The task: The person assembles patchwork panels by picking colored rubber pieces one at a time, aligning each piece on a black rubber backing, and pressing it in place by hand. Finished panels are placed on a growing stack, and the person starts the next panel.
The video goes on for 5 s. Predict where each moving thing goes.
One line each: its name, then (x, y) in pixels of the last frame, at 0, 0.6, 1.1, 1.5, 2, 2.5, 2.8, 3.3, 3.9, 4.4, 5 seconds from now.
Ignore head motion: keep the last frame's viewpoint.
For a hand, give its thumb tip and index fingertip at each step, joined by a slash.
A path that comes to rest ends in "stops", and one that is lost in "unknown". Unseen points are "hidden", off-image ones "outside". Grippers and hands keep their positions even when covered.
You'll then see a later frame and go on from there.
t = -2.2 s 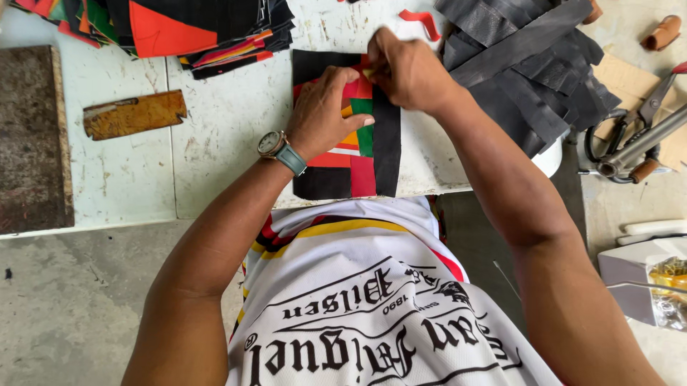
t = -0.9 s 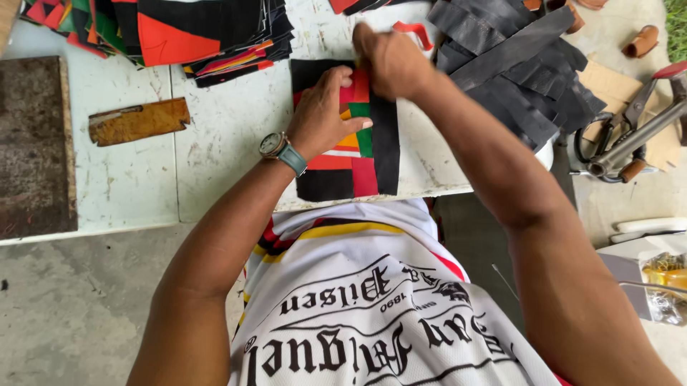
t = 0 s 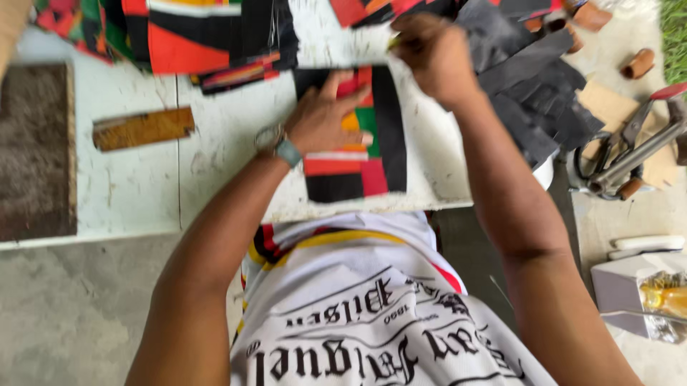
small yellow-green rubber piece: (395, 45) (388, 146) (404, 152) (417, 156) (432, 162) (421, 167) (407, 160) (385, 131) (384, 129) (383, 138) (382, 148)
left hand: (378, 145)/(381, 78) (379, 179)/(394, 133) (383, 179)/(401, 125) (384, 178)/(401, 124) (366, 177)/(387, 182) (386, 176)/(381, 127) (377, 185)/(379, 133) (384, 175)/(379, 113) (386, 175)/(380, 112) (382, 177)/(374, 112) (381, 177)/(372, 111)
right hand: (385, 39)/(386, 15) (394, 158)/(400, 144) (394, 167)/(402, 152) (402, 168)/(405, 155) (429, 171)/(440, 158) (423, 174)/(422, 165) (410, 165)/(420, 134) (387, 127)/(393, 104) (387, 132)/(394, 113) (386, 134)/(392, 115) (383, 146)/(387, 126)

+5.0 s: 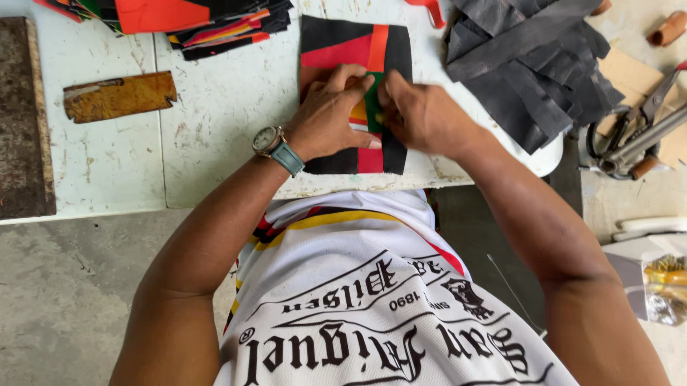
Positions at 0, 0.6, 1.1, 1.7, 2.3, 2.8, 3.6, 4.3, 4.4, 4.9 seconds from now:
small yellow-green rubber piece: (381, 118) (417, 119) (385, 71) (383, 91) (384, 81) (386, 72) (407, 56) (425, 65) stops
left hand: (379, 150)/(370, 76) (375, 150)/(381, 116) (376, 150)/(372, 106) (382, 147)/(379, 101) (381, 149)/(378, 103) (384, 149)/(380, 102) (382, 150)/(386, 99) (380, 135)/(385, 83) (382, 135)/(384, 82) (379, 134)/(372, 69)
right hand: (382, 116)/(386, 93) (417, 128)/(429, 103) (380, 77)/(389, 52) (381, 78)/(387, 58) (384, 75)/(387, 57) (383, 77)/(387, 55) (393, 57)/(415, 28) (414, 76)/(411, 50) (416, 80)/(414, 28) (382, 119)/(379, 77)

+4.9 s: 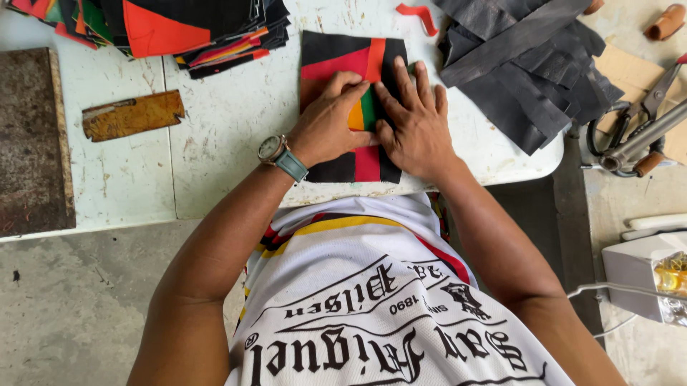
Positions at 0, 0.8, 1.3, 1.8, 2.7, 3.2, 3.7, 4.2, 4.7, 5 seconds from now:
left hand: (380, 140)/(370, 77) (378, 148)/(370, 80) (376, 147)/(369, 83) (383, 146)/(371, 81) (374, 149)/(376, 100) (391, 124)/(375, 70) (368, 105)/(370, 77) (371, 130)/(379, 107) (367, 165)/(369, 155) (370, 164)/(367, 153)
right hand: (382, 125)/(378, 85) (411, 133)/(404, 94) (387, 136)/(379, 96) (404, 127)/(396, 72) (400, 121)/(423, 53) (393, 109)/(409, 50) (392, 113)/(407, 51) stops

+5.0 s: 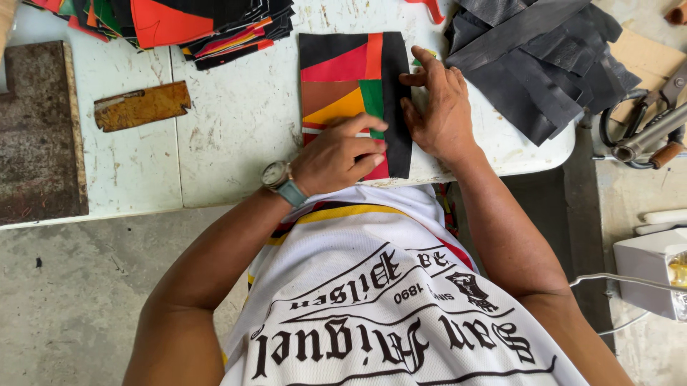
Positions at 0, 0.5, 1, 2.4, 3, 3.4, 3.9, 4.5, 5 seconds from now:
patchwork panel with yellow triangle and black border: (355, 106) (358, 108) (360, 108) (358, 105) (381, 87) outside outside outside outside
left hand: (379, 154)/(376, 144) (367, 133)/(371, 111) (371, 133)/(373, 111) (326, 104)/(307, 79) (333, 135)/(322, 105) outside (210, 29)/outside (318, 2)/outside outside
right hand: (404, 103)/(415, 42) (417, 145)/(416, 87) (390, 136)/(396, 67) (419, 108)/(469, 40) (416, 99)/(448, 41) (292, 18)/outside (212, 14)/outside (419, 44)/outside (355, 9)/outside

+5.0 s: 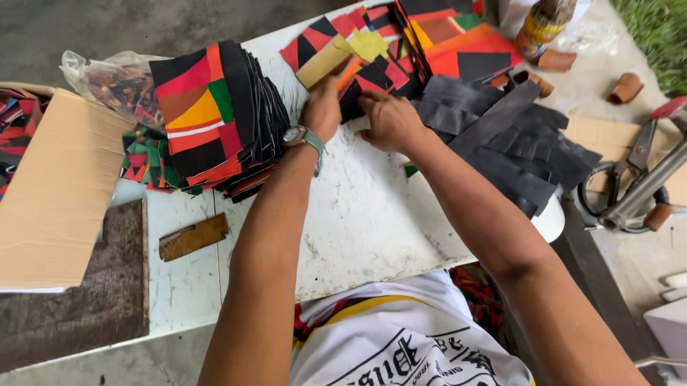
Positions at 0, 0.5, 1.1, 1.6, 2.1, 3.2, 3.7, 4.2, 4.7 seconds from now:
patchwork panel with yellow band and red-black triangles: (327, 59) (265, 38) (356, 229) (365, 234) (384, 239) (375, 244) stops
long black rubber strip: (494, 120) (494, 120) (489, 125) (492, 113) (553, 163) (428, 217) stops
left hand: (351, 60)/(350, 46) outside (328, 195)/(323, 171) (367, 188)/(364, 171) (401, 193)/(431, 166) (390, 194)/(392, 193) (390, 195)/(390, 192) (387, 199)/(384, 198) (388, 193)/(385, 196)
right hand: (345, 139)/(341, 91) (372, 120)/(360, 83) (494, 104)/(541, 54) (520, 59)/(529, 50) (576, 100)/(574, 86) (415, 190)/(410, 190) (411, 190)/(409, 192) (406, 192)/(410, 197) (404, 185)/(422, 199)

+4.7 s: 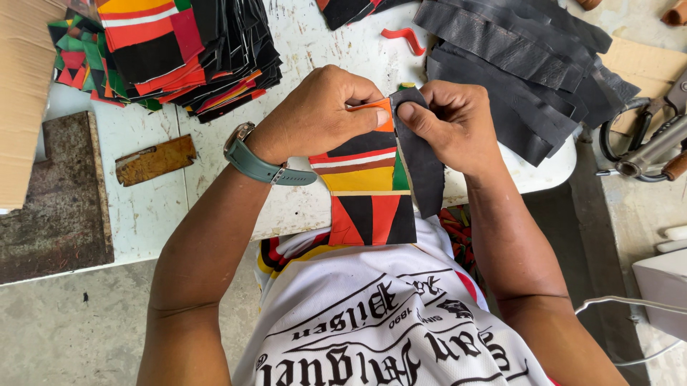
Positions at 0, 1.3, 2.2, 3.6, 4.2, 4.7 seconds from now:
patchwork panel with yellow band and red-black triangles: (363, 174) (360, 178) (355, 182) (353, 189) (374, 42) (344, 6)
long black rubber strip: (421, 153) (418, 159) (412, 165) (406, 175) (486, 12) (479, 46)
left hand: (382, 115)/(378, 119) (383, 124)/(378, 126) (376, 136)/(368, 128) (373, 133)/(362, 135) (268, 148)/(306, 106) (355, 65)/(352, 27)
right hand: (402, 108)/(419, 127) (406, 124)/(410, 119) (399, 134)/(401, 121) (389, 125)/(387, 120) (438, 40)/(455, 4) (476, 82)/(477, 59)

